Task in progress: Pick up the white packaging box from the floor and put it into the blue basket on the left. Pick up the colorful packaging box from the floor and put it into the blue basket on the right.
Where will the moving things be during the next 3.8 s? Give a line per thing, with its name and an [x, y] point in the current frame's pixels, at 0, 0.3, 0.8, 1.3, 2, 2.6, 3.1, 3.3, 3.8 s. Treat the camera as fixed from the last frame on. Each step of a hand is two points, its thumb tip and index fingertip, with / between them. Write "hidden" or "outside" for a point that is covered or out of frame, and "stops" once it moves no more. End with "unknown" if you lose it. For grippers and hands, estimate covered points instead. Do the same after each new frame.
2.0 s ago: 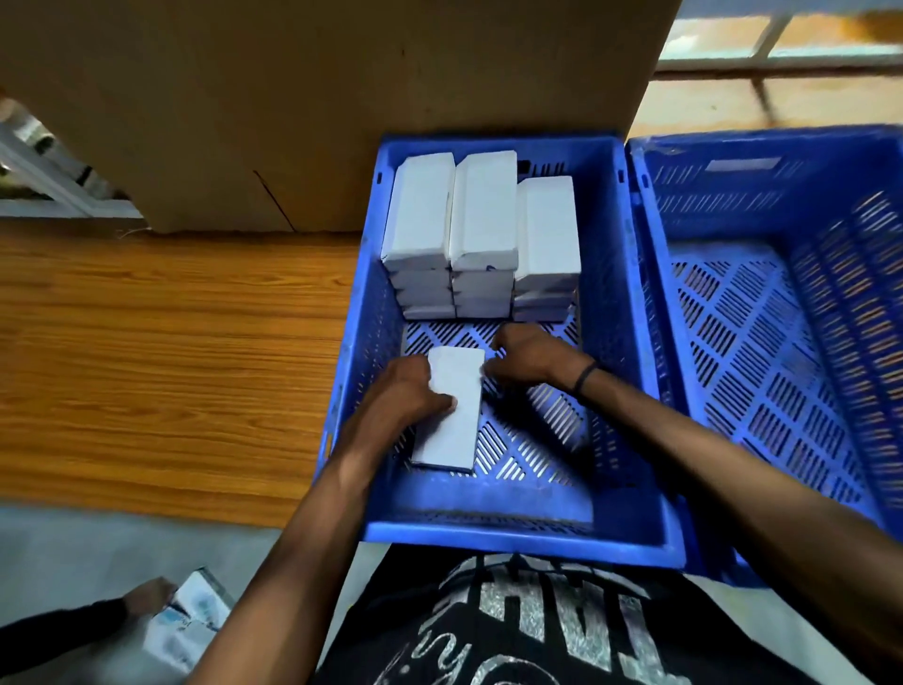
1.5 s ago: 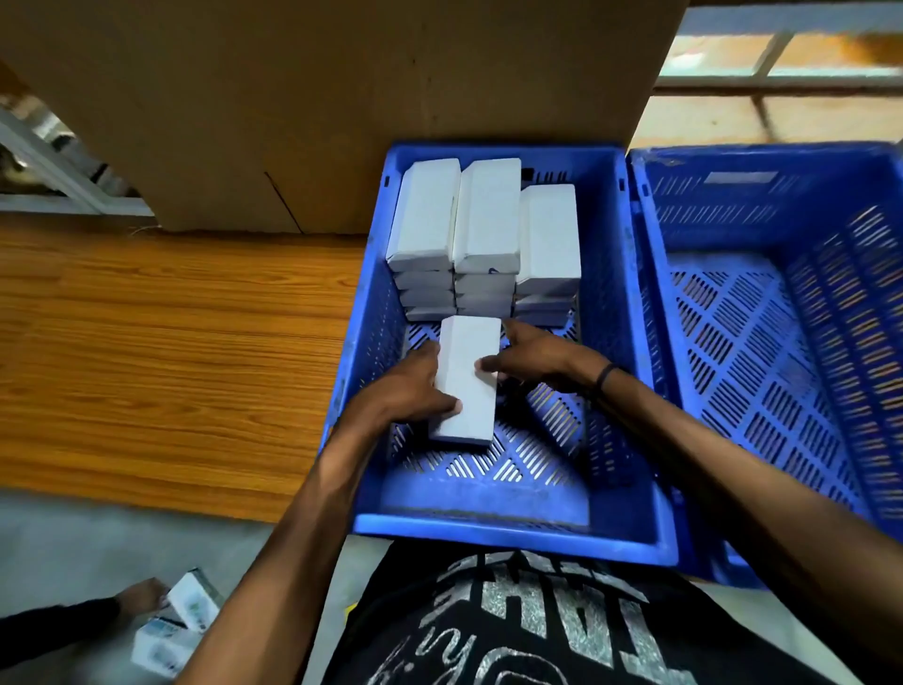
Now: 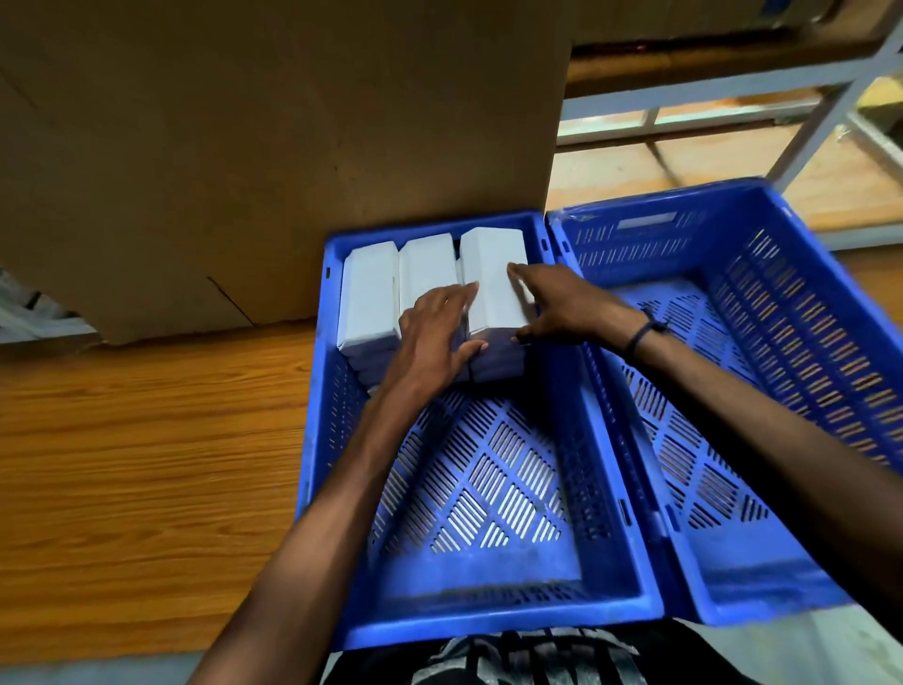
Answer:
left hand: [484, 342]/[470, 289] [480, 339]/[469, 286] [471, 335]/[466, 291] [475, 341]/[448, 285] [744, 456]/[729, 434] outside outside outside outside
right hand: [513, 342]/[517, 276] [516, 338]/[512, 273] [515, 320]/[503, 259] [513, 329]/[511, 259] [831, 484]/[849, 472] outside outside outside outside

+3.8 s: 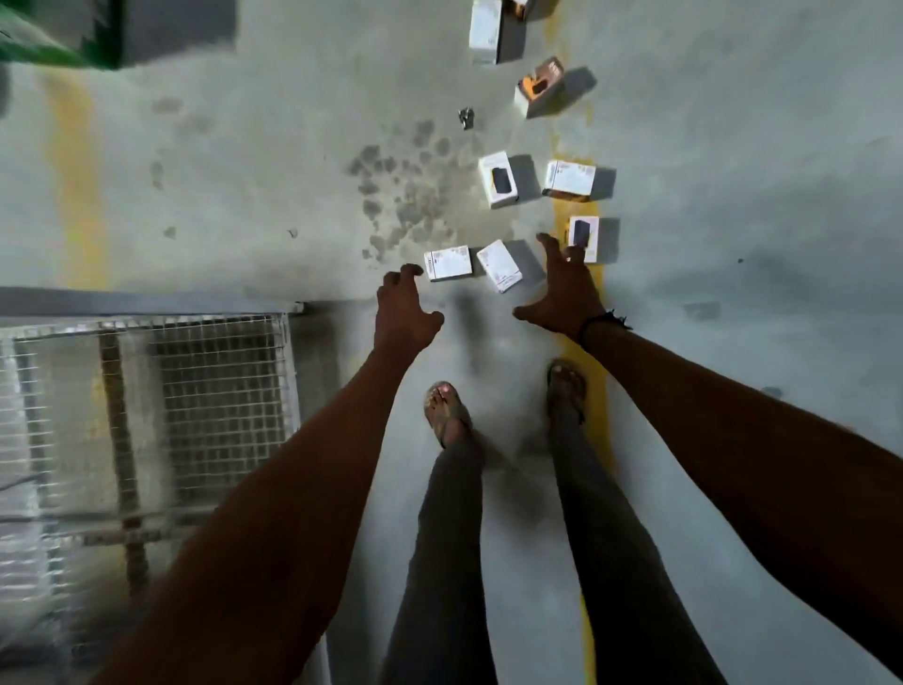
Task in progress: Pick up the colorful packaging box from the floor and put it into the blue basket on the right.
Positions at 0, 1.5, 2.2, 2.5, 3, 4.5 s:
white and orange 65W charger box: [447, 263] [205, 505] hidden hidden hidden outside
white and orange 65W charger box: [498, 266] [371, 305] hidden hidden hidden hidden
left hand: [437, 318]/[420, 277] [345, 533]/[142, 502] unknown
right hand: [509, 318]/[543, 240] [408, 422]/[323, 99] unknown

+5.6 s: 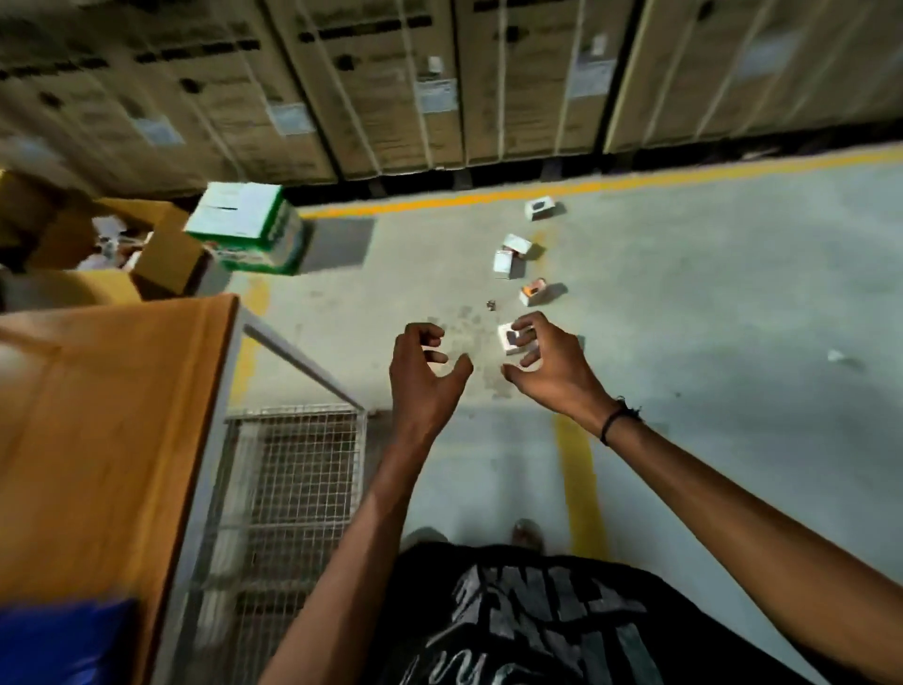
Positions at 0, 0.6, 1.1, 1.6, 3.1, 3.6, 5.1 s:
white Halley charger box: [508, 338] [508, 338] [508, 338] [510, 331] [342, 311] outside outside
white box with dark charger picture: [566, 371] [566, 371] [566, 371] [566, 370] [404, 274] outside outside
left hand: [468, 358]/[442, 336] [530, 317]/[510, 282] [530, 334]/[514, 319] [523, 344]/[513, 331] [382, 307]/[342, 300] outside outside
right hand: [501, 370]/[513, 333] [581, 335]/[600, 296] [559, 357]/[573, 338] [557, 385]/[560, 363] [430, 306]/[382, 271] outside outside

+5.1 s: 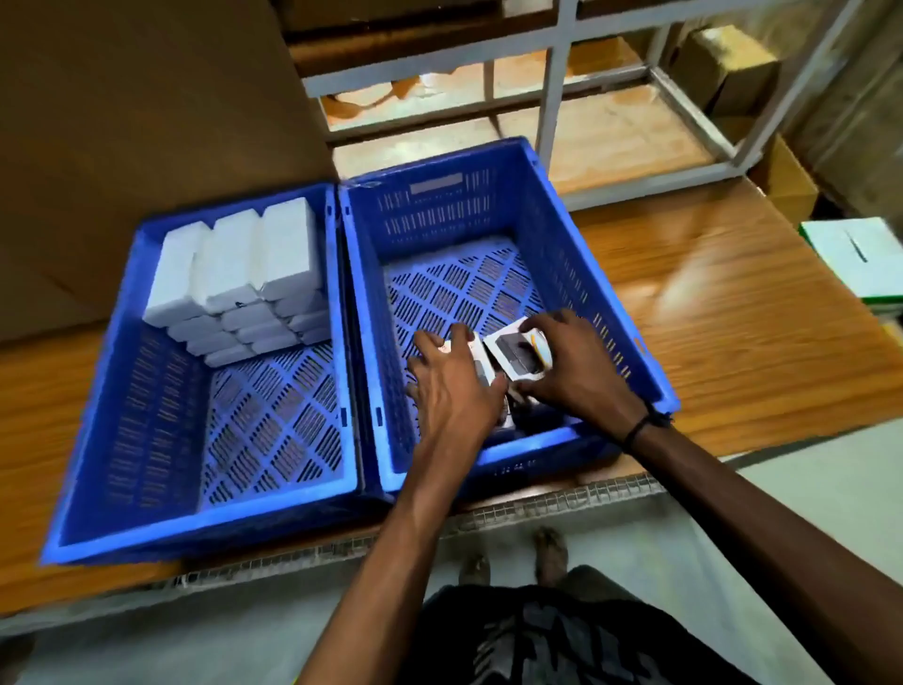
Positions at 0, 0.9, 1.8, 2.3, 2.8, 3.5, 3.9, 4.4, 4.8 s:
white Halley charger box: [473, 366] [547, 415] stops
white box with dark charger picture: [518, 352] [578, 386] stops
left hand: [502, 373]/[468, 337] outside outside outside outside outside outside outside outside
right hand: [513, 386]/[522, 339] outside outside outside outside outside outside outside outside

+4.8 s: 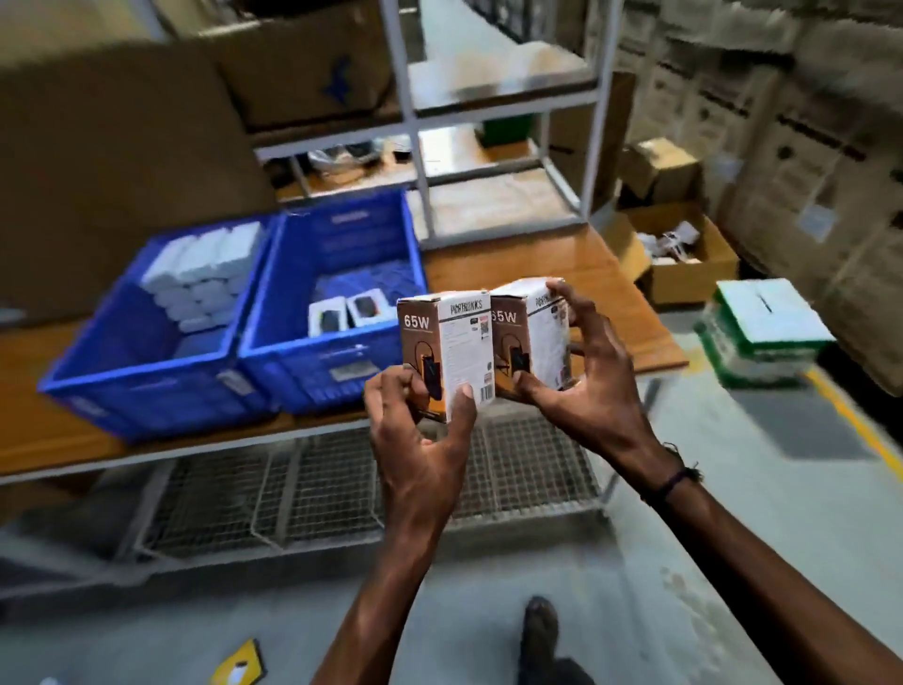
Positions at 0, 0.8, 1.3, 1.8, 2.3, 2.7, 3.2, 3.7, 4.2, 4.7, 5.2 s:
white and orange 65W charger box: [446, 353] [317, 287] [335, 318] [354, 307] stops
white and orange 65W charger box: [531, 336] [369, 277] [386, 311] [385, 311] [385, 311] hidden hidden hidden hidden hidden hidden
left hand: [464, 385]/[430, 391] [316, 279]/[296, 296] [313, 295]/[292, 289] [383, 287]/[376, 273] [633, 484]/[637, 454] outside outside outside outside outside outside
right hand: [514, 376]/[554, 282] [346, 270]/[354, 229] [342, 291]/[358, 261] [409, 281]/[430, 271] [657, 518]/[690, 523] outside outside outside outside outside outside

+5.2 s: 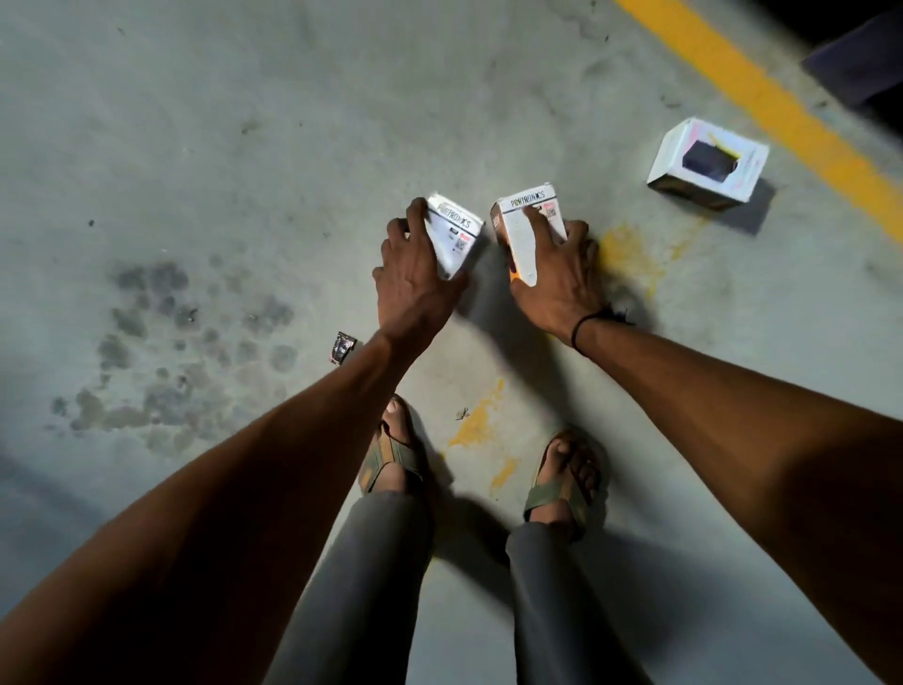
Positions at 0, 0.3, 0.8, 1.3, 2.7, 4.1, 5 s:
white and orange 65W charger box: [450, 236] [309, 94] hidden hidden hidden hidden hidden
white and orange 65W charger box: [529, 232] [507, 67] hidden hidden hidden hidden hidden
left hand: [467, 275]/[425, 211] [368, 140]/outside unknown
right hand: [516, 276]/[532, 210] [476, 181]/[516, 2] unknown

